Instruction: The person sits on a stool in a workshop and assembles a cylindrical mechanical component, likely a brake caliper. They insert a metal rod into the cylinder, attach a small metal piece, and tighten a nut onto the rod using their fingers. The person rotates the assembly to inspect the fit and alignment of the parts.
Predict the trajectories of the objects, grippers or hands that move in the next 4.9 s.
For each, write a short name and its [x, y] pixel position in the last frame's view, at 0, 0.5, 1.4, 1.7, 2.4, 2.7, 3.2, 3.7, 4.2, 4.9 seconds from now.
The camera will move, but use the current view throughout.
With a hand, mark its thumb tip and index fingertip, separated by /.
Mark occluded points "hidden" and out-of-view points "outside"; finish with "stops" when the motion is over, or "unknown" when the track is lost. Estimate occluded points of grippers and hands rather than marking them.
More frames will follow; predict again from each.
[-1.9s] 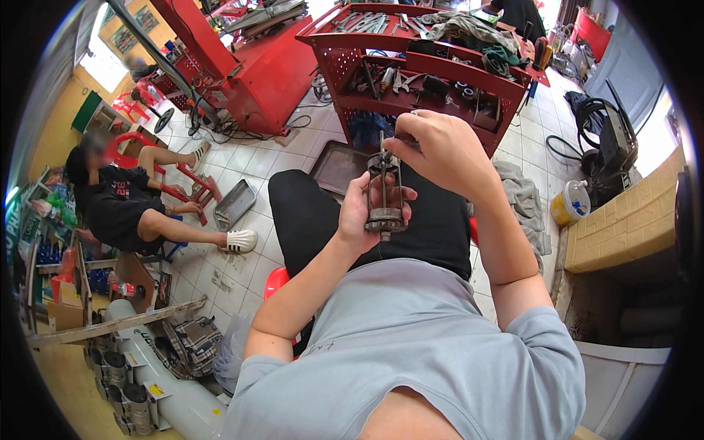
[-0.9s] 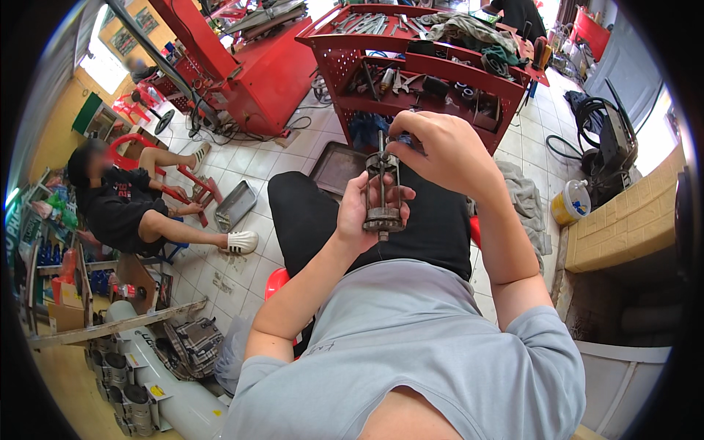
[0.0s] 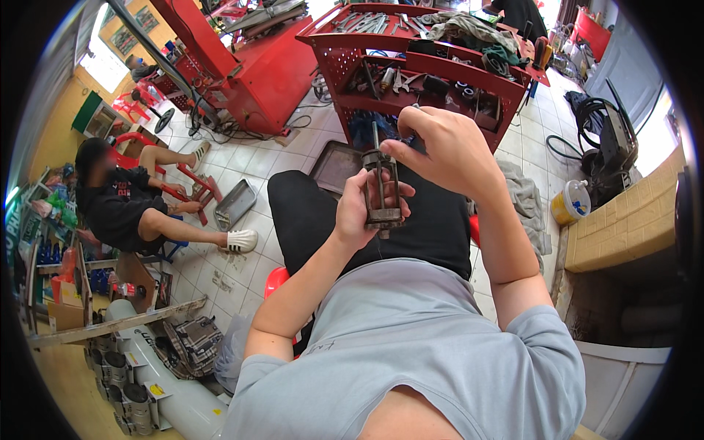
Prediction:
cylindrical metal puller with central rod: [382, 191] [363, 176] [337, 197] [339, 196] [324, 198] [329, 196] [322, 195] [326, 205] [328, 207] [327, 200]
silver hex bolt: hidden [390, 151] [390, 183] [388, 183] [382, 181] [383, 182] [380, 180] [382, 185] [380, 188] [377, 182]
left hand: [362, 168]/[387, 179] [342, 166]/[369, 156] [343, 218]/[331, 176] [347, 222]/[329, 186] [342, 218]/[321, 173] [344, 214]/[323, 182] [341, 215]/[320, 178] [353, 231]/[319, 180] [352, 244]/[322, 182] [347, 217]/[321, 178]
right hand: [402, 144]/[408, 131] [400, 159]/[410, 137] [402, 203]/[405, 170] [399, 197]/[400, 166] [394, 193]/[391, 161] [394, 197]/[391, 168] [394, 198]/[391, 166] [392, 202]/[388, 170] [395, 205]/[388, 169] [391, 187]/[391, 167]

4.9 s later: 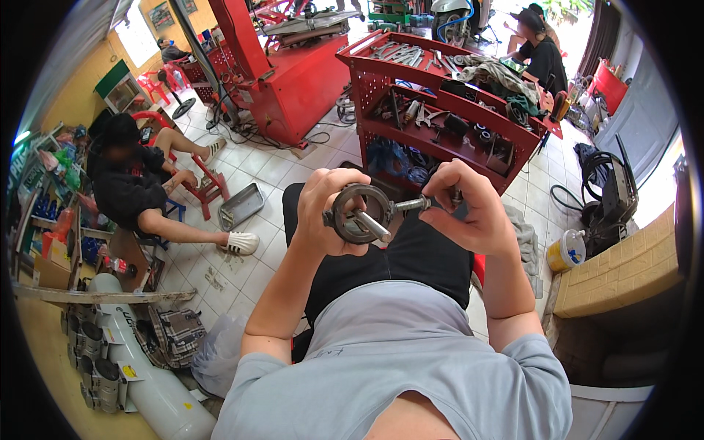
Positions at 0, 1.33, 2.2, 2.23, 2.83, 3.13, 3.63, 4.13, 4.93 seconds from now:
cylindrical metal puller with central rod: [362, 213] [362, 212] [365, 211] [364, 210] [361, 205] [360, 204] [358, 201] [358, 194] [363, 197]
silver hex bolt: [412, 205] [411, 204] [413, 205] [412, 205] [408, 200] stops
silver hex bolt: [455, 197] [454, 195] hidden hidden hidden hidden [449, 162] [454, 193] hidden
left hand: [378, 232]/[359, 192] [372, 224]/[360, 199] [376, 225]/[362, 201] [376, 225]/[362, 201] [376, 221]/[363, 199] [376, 220]/[363, 199] [373, 219]/[359, 196] [369, 209]/[361, 186] [373, 213]/[364, 188]
right hand: [425, 210]/[425, 194] [423, 215]/[420, 188] [419, 222]/[423, 189] [420, 219]/[423, 189] [418, 213]/[420, 188] [421, 204]/[422, 189] [438, 172]/[432, 123] [416, 206]/[418, 179] [416, 210]/[419, 185]

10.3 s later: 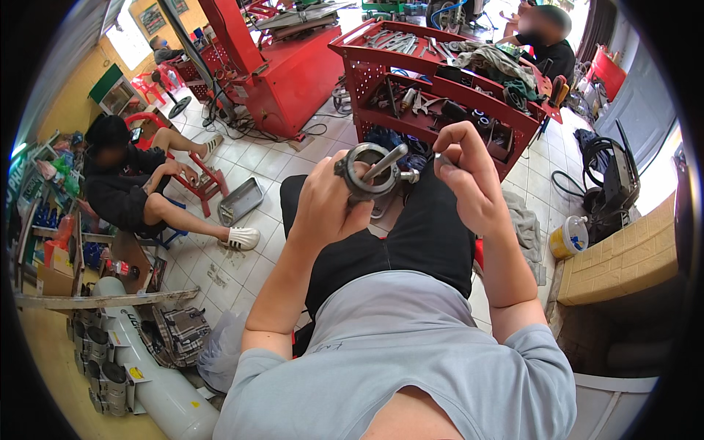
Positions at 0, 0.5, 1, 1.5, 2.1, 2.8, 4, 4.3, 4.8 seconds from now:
cylindrical metal puller with central rod: [370, 173] [381, 176] [395, 200] [402, 205] [396, 210] stops
silver hex bolt: [444, 161] [461, 139] [424, 169] [434, 164] [407, 179] [401, 186] [402, 183] [403, 183] [403, 190]
left hand: [375, 200]/[368, 172] [380, 202]/[372, 177] [397, 219]/[387, 186] [396, 223]/[396, 190] [389, 228]/[392, 196] [388, 227]/[386, 196] [389, 230]/[388, 202] stops
right hand: [446, 168]/[436, 145] [456, 144]/[450, 122] [427, 175]/[421, 160] [431, 163]/[429, 126] [409, 185]/[406, 170] [407, 182]/[402, 170] [409, 188]/[409, 173] [407, 188]/[412, 175] [409, 192]/[404, 176]

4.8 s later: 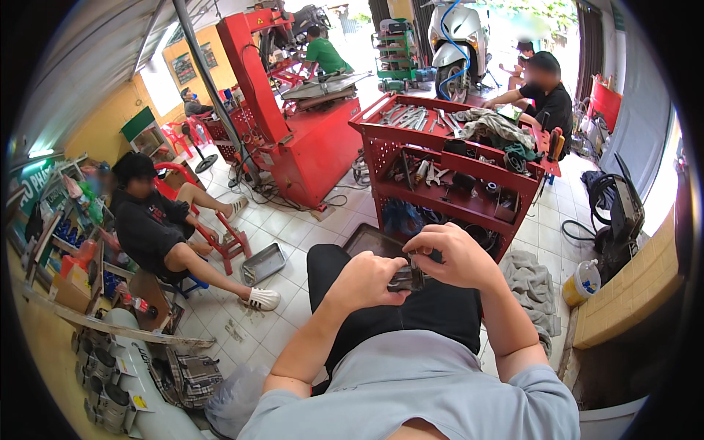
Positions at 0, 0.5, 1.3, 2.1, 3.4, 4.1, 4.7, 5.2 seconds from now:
silver hex bolt: [412, 260] [413, 255] [411, 255] [410, 254] hidden [398, 254] [404, 257] [404, 254]
left hand: [405, 294]/[404, 267] [406, 295]/[404, 267] [405, 293]/[400, 267] [405, 295]/[404, 266] [386, 290]/[388, 269] [393, 289]/[389, 270] [393, 294]/[396, 270] [396, 293]/[394, 270]
right hand: [417, 261]/[413, 247] [417, 260]/[416, 248] [415, 263]/[416, 250] [411, 263]/[409, 250] [407, 255]/[390, 248] [405, 252]/[396, 246] [410, 258]/[404, 244] [409, 260]/[408, 248]

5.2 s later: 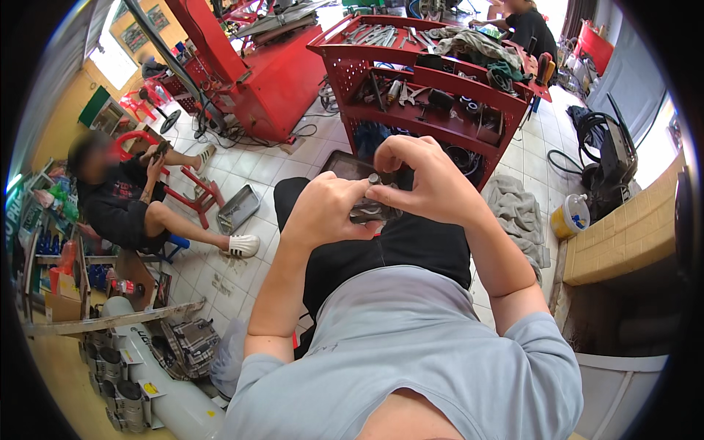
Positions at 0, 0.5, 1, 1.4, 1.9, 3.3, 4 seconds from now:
cylindrical metal puller with central rod: [373, 209] [360, 193] [353, 198] [359, 188] [361, 187] [363, 190] [368, 186]
silver hex bolt: [374, 181] [344, 168] [326, 182] [322, 171] [323, 173] [325, 178] [330, 174]
left hand: [371, 228]/[367, 201] [355, 212]/[360, 177] [352, 222]/[333, 171] [321, 197]/[297, 157] [302, 171]/[303, 153] [315, 181]/[311, 158] [309, 179]/[312, 156]
right hand: [382, 188]/[379, 174] [425, 128]/[415, 120] [347, 237]/[346, 173] [344, 217]/[361, 174] [344, 215]/[365, 172] [351, 218]/[363, 168] [351, 213]/[370, 168]

